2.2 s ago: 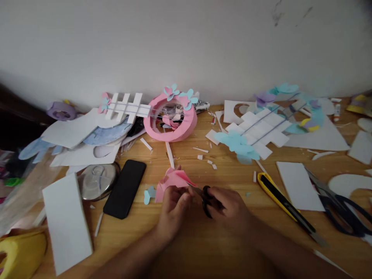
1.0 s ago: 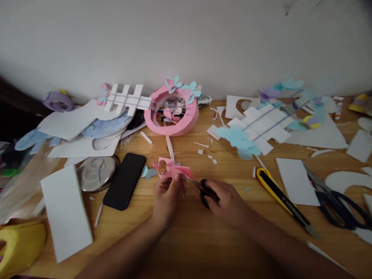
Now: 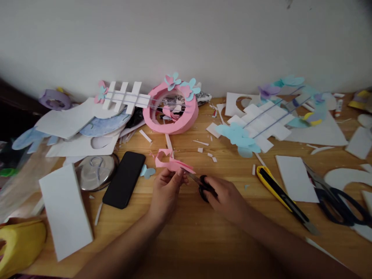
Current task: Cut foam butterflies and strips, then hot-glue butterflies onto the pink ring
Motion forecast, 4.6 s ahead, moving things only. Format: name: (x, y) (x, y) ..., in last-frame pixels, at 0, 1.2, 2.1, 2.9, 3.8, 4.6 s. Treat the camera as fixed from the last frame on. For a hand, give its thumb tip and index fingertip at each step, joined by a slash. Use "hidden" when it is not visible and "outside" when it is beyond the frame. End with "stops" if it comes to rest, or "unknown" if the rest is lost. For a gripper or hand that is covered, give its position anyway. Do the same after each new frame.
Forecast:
pink foam sheet scrap: (173, 164) (178, 161) (180, 160) (184, 158) (188, 157) (189, 158)
right hand: (207, 189)/(200, 186) (208, 189)/(204, 187) (212, 187)/(207, 185) (212, 186)/(207, 185) (211, 186)/(206, 183) (212, 188)/(209, 188)

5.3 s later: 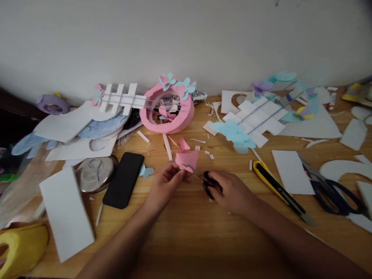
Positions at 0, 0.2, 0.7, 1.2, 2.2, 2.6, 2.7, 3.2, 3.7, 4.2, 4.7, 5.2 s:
pink foam sheet scrap: (186, 157) (184, 156) (187, 158) (189, 159) (186, 161) (184, 160) (183, 160) (187, 159) (190, 162) (192, 162) stops

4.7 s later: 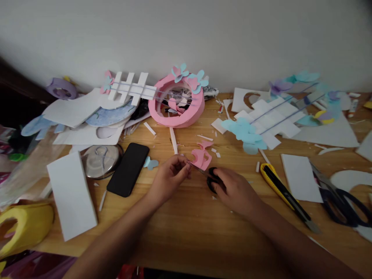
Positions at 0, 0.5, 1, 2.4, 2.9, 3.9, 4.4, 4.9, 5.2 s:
small black-handled scissors: (208, 176) (208, 175) (207, 175) (207, 176) (207, 174) (206, 174) (216, 176) (219, 180) (220, 175)
small pink foam butterfly: hidden hidden hidden (185, 164) (181, 159) (181, 158) (191, 168) (201, 180) (204, 181)
left hand: (192, 165)/(189, 167) (190, 162)/(189, 166) (190, 162)/(188, 166) (194, 165)/(191, 165) (190, 163)/(187, 162) (189, 161)/(187, 164) (198, 169)/(193, 173) (205, 187)/(202, 188) (205, 181)/(204, 186)
right hand: (215, 180)/(211, 178) (215, 179)/(210, 177) (214, 179)/(210, 177) (214, 182)/(210, 178) (214, 181)/(210, 177) (213, 179)/(209, 177) (214, 183)/(216, 181) (203, 185)/(207, 180) (205, 180)/(207, 177)

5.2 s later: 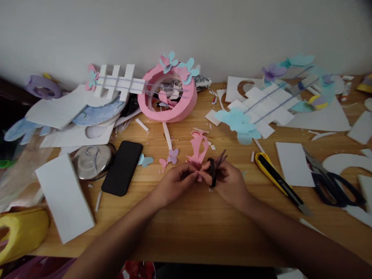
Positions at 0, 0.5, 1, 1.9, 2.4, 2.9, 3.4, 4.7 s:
small black-handled scissors: (214, 168) (212, 183) (215, 172) (215, 165) (213, 165) (198, 180) (207, 160) (209, 155)
small pink foam butterfly: (199, 175) (196, 174) (196, 178) (197, 172) (199, 173) (163, 142) (161, 140) (196, 167)
left hand: (200, 175)/(199, 180) (199, 171)/(193, 178) (201, 177)/(194, 183) (200, 173)/(197, 165) (198, 170)/(197, 172) (165, 143)/(165, 141) (156, 139)/(159, 141) (194, 166)/(196, 162)
right hand: (199, 175)/(202, 171) (200, 183)/(204, 172) (198, 179)/(200, 175) (200, 170)/(204, 167) (201, 172)/(204, 167) (211, 174)/(200, 172) (217, 167)/(216, 165) (204, 175)/(197, 165)

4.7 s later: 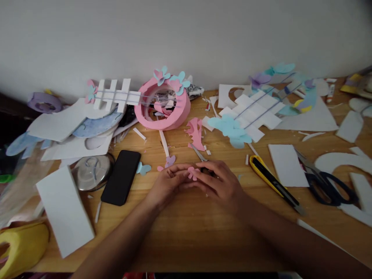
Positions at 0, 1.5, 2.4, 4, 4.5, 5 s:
small pink foam butterfly: (192, 174) (205, 162) (214, 158) (216, 161) (214, 160) (209, 161)
small purple foam butterfly: (170, 161) (180, 162) (199, 153) (207, 160) stops
left hand: (190, 173)/(192, 168) (179, 168)/(181, 166) (201, 153)/(192, 153) (205, 161)/(205, 164) (207, 163)/(205, 162) (212, 167)/(205, 162)
right hand: (201, 181)/(192, 172) (209, 165)/(207, 158) (214, 161)/(216, 151) (212, 162)/(211, 155) stops

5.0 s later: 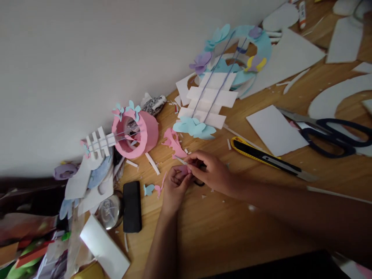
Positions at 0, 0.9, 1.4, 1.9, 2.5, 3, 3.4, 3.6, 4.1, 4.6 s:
left hand: (191, 174)/(187, 170) (184, 170)/(187, 171) (182, 170)/(186, 172) stops

